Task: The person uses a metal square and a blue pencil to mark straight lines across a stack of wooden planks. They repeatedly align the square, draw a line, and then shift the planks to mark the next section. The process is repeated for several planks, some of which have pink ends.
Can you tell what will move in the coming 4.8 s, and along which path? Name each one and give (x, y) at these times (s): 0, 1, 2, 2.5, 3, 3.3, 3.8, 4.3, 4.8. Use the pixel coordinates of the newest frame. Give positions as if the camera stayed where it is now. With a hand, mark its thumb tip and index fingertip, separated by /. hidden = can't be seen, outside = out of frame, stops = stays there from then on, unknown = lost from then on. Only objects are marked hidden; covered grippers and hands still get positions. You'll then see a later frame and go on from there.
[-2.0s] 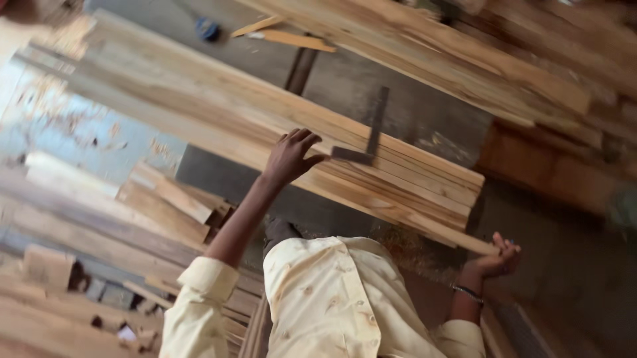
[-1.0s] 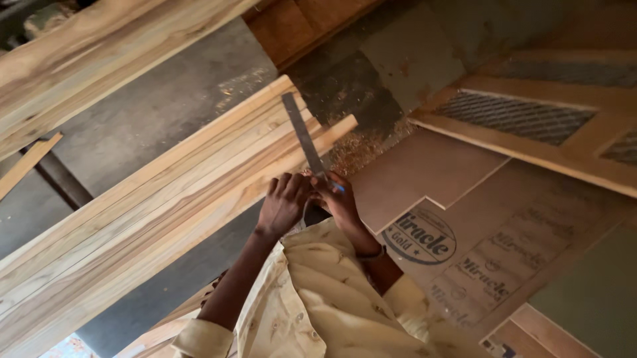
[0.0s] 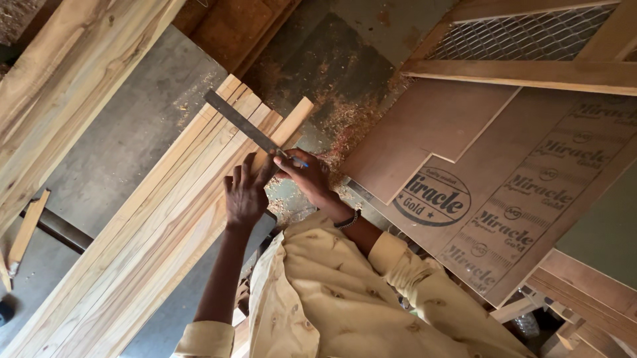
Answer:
metal try square: (251, 131) (252, 128) (251, 129) (256, 121) (271, 104) (269, 103) (266, 103) stops
blue pencil: (300, 163) (294, 134) (306, 153) (344, 134) (355, 129) (353, 133) (312, 123) (304, 128) (314, 135)
left hand: (257, 185)/(271, 151) (259, 184)/(272, 150) (258, 186)/(272, 151) (265, 180)/(277, 144) (277, 161)/(290, 126) (278, 165)/(291, 127) stops
right hand: (280, 158)/(279, 157) (287, 134)/(281, 128) (301, 152)/(292, 148) (335, 136)/(328, 127) (349, 129)/(340, 120) (348, 133)/(339, 125) (308, 125)/(304, 112) (300, 130)/(295, 120) (306, 135)/(306, 128)

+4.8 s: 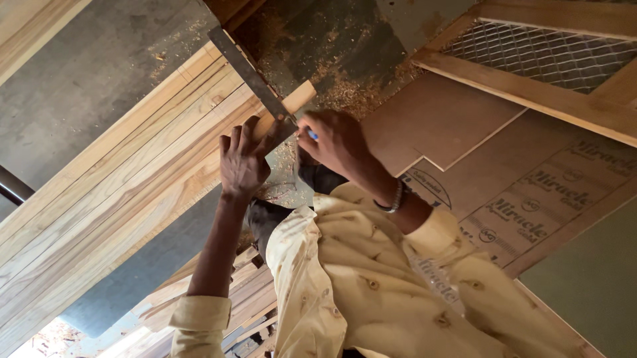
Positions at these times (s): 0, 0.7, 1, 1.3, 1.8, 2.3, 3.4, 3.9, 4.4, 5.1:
metal try square: (255, 83) (238, 98) (241, 93) (250, 80) (253, 86) (117, 162) outside outside outside outside
blue pencil: (310, 131) (341, 141) (339, 128) (346, 135) (349, 140) (321, 145) (101, 235) (136, 184) (26, 286) outside
left hand: (256, 150)/(279, 115) (241, 165)/(255, 134) (245, 163)/(266, 127) (262, 148)/(276, 117) (251, 142)/(251, 125) (134, 216)/(131, 204) outside outside (32, 327)/(48, 313) (1, 349)/(21, 330)
right hand: (300, 129)/(302, 121) (333, 140)/(329, 125) (332, 129)/(328, 115) (337, 134)/(333, 119) (340, 141)/(335, 127) (307, 146)/(299, 138) (126, 251)/(99, 241) (147, 210)/(119, 189) (46, 309)/(21, 288) (26, 351)/outside

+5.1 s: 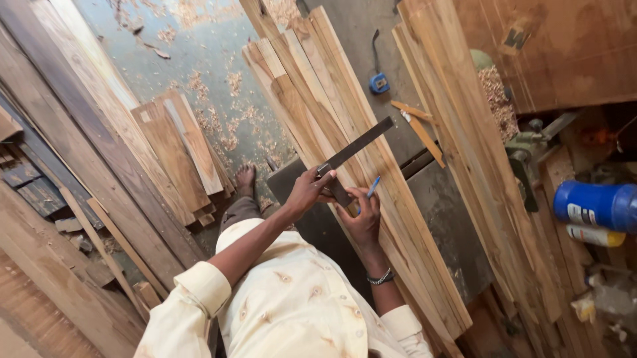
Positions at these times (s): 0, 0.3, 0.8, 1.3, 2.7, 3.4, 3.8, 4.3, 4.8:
metal try square: (346, 152) (349, 152) (348, 150) (346, 152) (343, 157) (346, 152) (344, 145) (334, 129) (334, 131)
blue pencil: (368, 194) (368, 196) (370, 196) (368, 197) (355, 142) (368, 155) (363, 177) (352, 166) (353, 168)
left hand: (332, 173)/(331, 176) (333, 173)/(333, 175) (332, 172)/(334, 174) (332, 173)/(334, 175) (333, 173)/(333, 177) (333, 172)/(332, 178) (329, 167)/(329, 172) (319, 151)/(320, 156) (320, 152)/(321, 156)
right hand: (338, 206)/(348, 190) (337, 204)/(348, 188) (334, 204)/(348, 189) (335, 202)/(348, 189) (348, 134)/(346, 140) (357, 157)/(354, 157) (332, 198)/(344, 180) (323, 183)/(335, 166) (323, 183)/(334, 169)

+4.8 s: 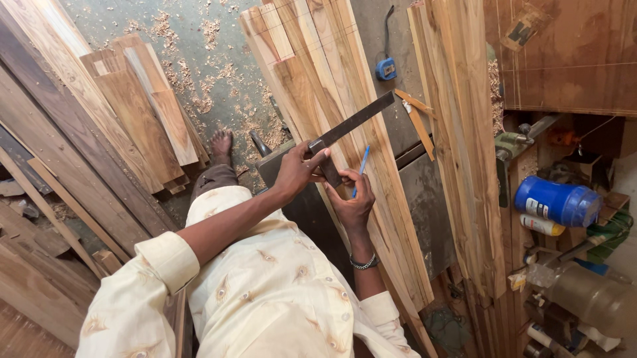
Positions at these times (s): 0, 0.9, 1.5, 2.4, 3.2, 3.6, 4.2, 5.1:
metal try square: (343, 128) (343, 128) (343, 127) (338, 131) (343, 120) (343, 114) stops
blue pencil: (360, 171) (382, 164) (345, 132) (348, 123) (366, 170) (366, 166) (364, 165) (375, 144)
left hand: (326, 150)/(324, 152) (326, 150)/(323, 154) (326, 150)/(322, 153) (325, 150)/(322, 153) (323, 144)/(321, 150) (323, 137)/(320, 142) stops
right hand: (327, 184)/(341, 172) (361, 168)/(376, 147) (348, 125)/(340, 129) (345, 118)/(344, 118) (327, 182)/(348, 164) (324, 178)/(346, 164) (324, 177)/(343, 168) (388, 144)/(373, 128)

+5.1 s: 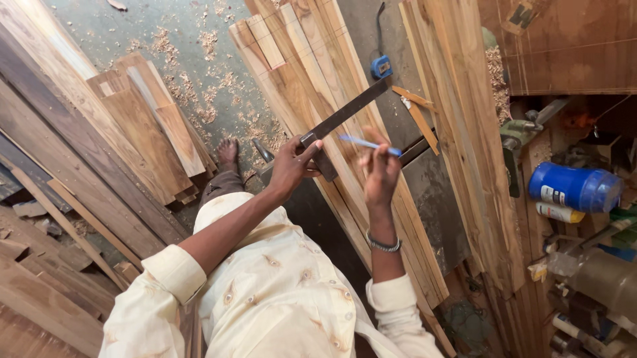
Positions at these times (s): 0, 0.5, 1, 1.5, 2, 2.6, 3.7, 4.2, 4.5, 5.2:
metal try square: (337, 117) (337, 118) (338, 116) (338, 116) (337, 116) (346, 156) (347, 267) (352, 268) (357, 276) (363, 272)
blue pencil: (370, 145) (342, 126) (341, 128) (334, 131) (331, 129) (399, 164) (363, 291) (371, 291) (379, 312) (404, 338)
long wooden plank: (360, 213) (360, 213) (360, 213) (360, 213) (360, 213) (360, 213) (360, 213) (360, 213) (360, 213) (343, 224)
left hand: (319, 143)/(317, 147) (319, 144)/(317, 149) (319, 143)/(317, 148) (319, 143)/(317, 147) (319, 143)/(315, 149) (326, 171)/(326, 169) (332, 251)/(337, 241) (334, 257)/(339, 244) (346, 258)/(345, 247) (358, 213)/(351, 213)
right hand: (383, 145)/(368, 130) (341, 120)/(334, 121) (341, 123)/(336, 121) (334, 127)/(329, 125) (331, 125)/(328, 124) (394, 167)/(388, 157) (347, 298)/(356, 291) (356, 301)/(364, 295) (371, 314)/(375, 310) (414, 335)/(408, 319)

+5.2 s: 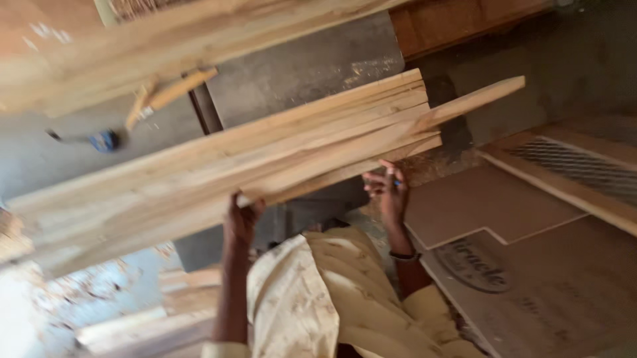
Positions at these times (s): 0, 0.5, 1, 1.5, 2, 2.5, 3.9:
blue pencil: (394, 180) (391, 174) (385, 159) (406, 135) (431, 106) (395, 100) (397, 20)
long wooden plank: (304, 169) (296, 182) (293, 168) (297, 158) (300, 161) (301, 152) (324, 100)
left hand: (233, 193)/(245, 191) (243, 210)/(251, 210) (235, 189)/(249, 198) (232, 190)/(239, 200) (215, 211)/(199, 192) (214, 199)/(200, 183) (237, 110)/(228, 97)
right hand: (391, 169)/(380, 163) (384, 161)/(382, 162) (377, 142)/(382, 147) (372, 135)/(379, 142) (404, 129)/(412, 100) (397, 128)/(390, 113) (399, 47)/(391, 36)

